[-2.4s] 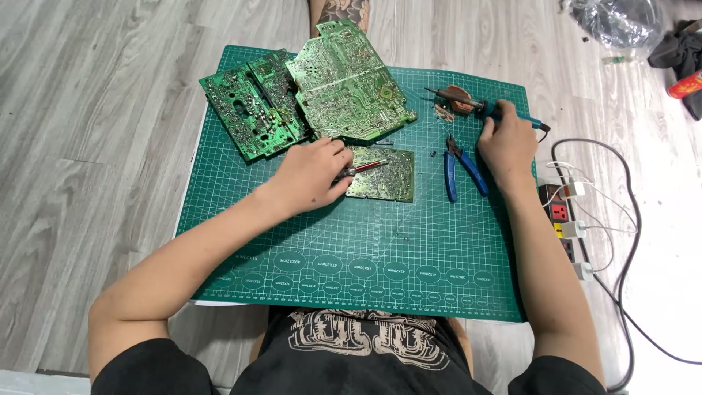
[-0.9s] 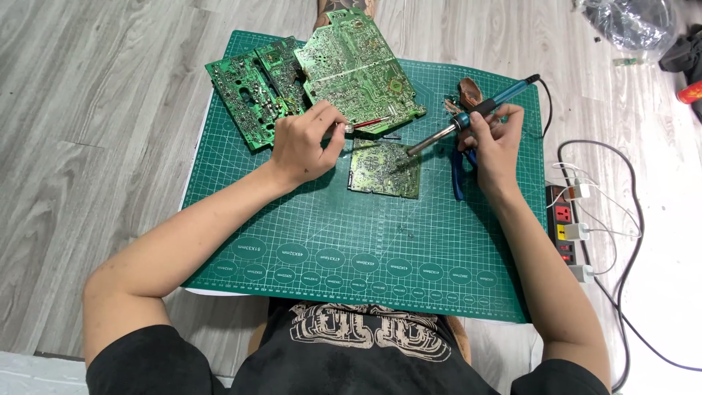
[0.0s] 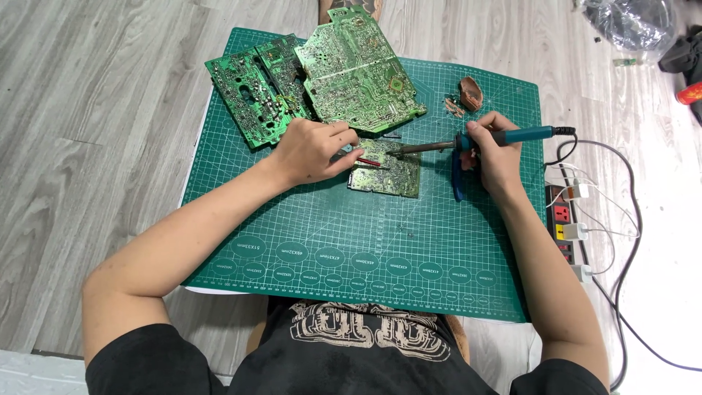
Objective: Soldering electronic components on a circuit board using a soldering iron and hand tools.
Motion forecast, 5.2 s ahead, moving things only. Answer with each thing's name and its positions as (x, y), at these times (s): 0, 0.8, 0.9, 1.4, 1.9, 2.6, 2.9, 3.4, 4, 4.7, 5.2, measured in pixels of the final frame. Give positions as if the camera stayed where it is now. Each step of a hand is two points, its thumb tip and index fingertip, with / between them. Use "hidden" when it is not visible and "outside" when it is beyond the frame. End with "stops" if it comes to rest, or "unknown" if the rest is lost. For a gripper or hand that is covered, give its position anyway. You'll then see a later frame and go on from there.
red tweezers: (361, 159) (354, 142) (351, 152) (351, 141) stops
left hand: (360, 147)/(350, 144) (355, 135)/(332, 141) (347, 129)/(326, 145) (348, 123)/(328, 139) (349, 122)/(327, 136) (348, 122)/(328, 137) (348, 123)/(327, 137) stops

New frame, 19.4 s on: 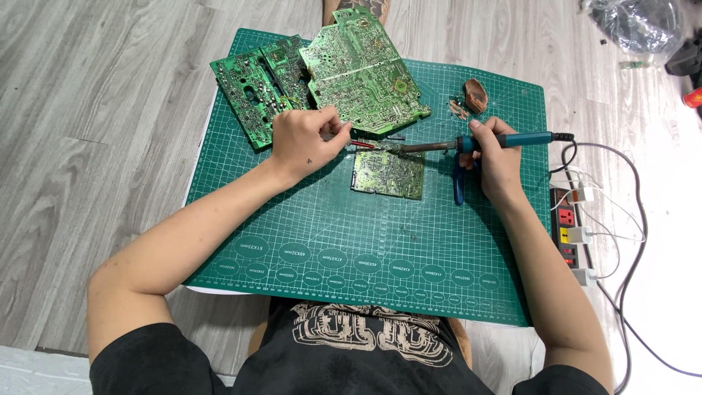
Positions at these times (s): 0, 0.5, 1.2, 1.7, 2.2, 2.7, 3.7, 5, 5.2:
teal-handled soldering iron: (465, 144) (465, 143) (464, 144) (465, 144) (465, 144) (467, 144) (467, 144) (482, 140) (481, 140)
red tweezers: (353, 143) (353, 143) (354, 142) (354, 142) (354, 142) (354, 142) (356, 142) (364, 160) (365, 163)
left hand: (346, 123)/(330, 137) (346, 123)/(330, 138) (345, 123)/(330, 138) (347, 123)/(331, 137) (347, 123)/(331, 137) (347, 124)/(331, 137) (349, 124)/(332, 137) (359, 140)/(340, 150) (361, 143)/(342, 154)
right hand: (473, 121)/(476, 142) (473, 121)/(475, 141) (470, 122)/(474, 141) (471, 122)/(474, 143) (471, 121)/(474, 142) (474, 125)/(478, 142) (471, 125)/(475, 142) (492, 118)/(494, 138) (491, 117)/(493, 137)

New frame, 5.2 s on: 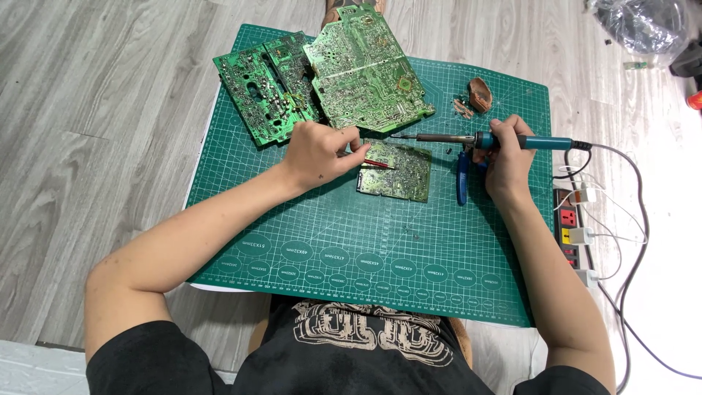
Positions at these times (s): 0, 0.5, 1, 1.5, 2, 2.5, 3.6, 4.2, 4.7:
red tweezers: (369, 162) (374, 166) (366, 148) (370, 145) (367, 149) stops
left hand: (364, 142)/(345, 153) (368, 147)/(346, 160) (358, 127)/(337, 145) (367, 134)/(342, 143) (363, 132)/(339, 150) (356, 129)/(336, 149) stops
right hand: (496, 118)/(497, 138) (495, 119)/(499, 139) (494, 120)/(497, 140) (493, 119)/(497, 141) (493, 121)/(495, 139) (485, 125)/(490, 145) (507, 124)/(512, 146) stops

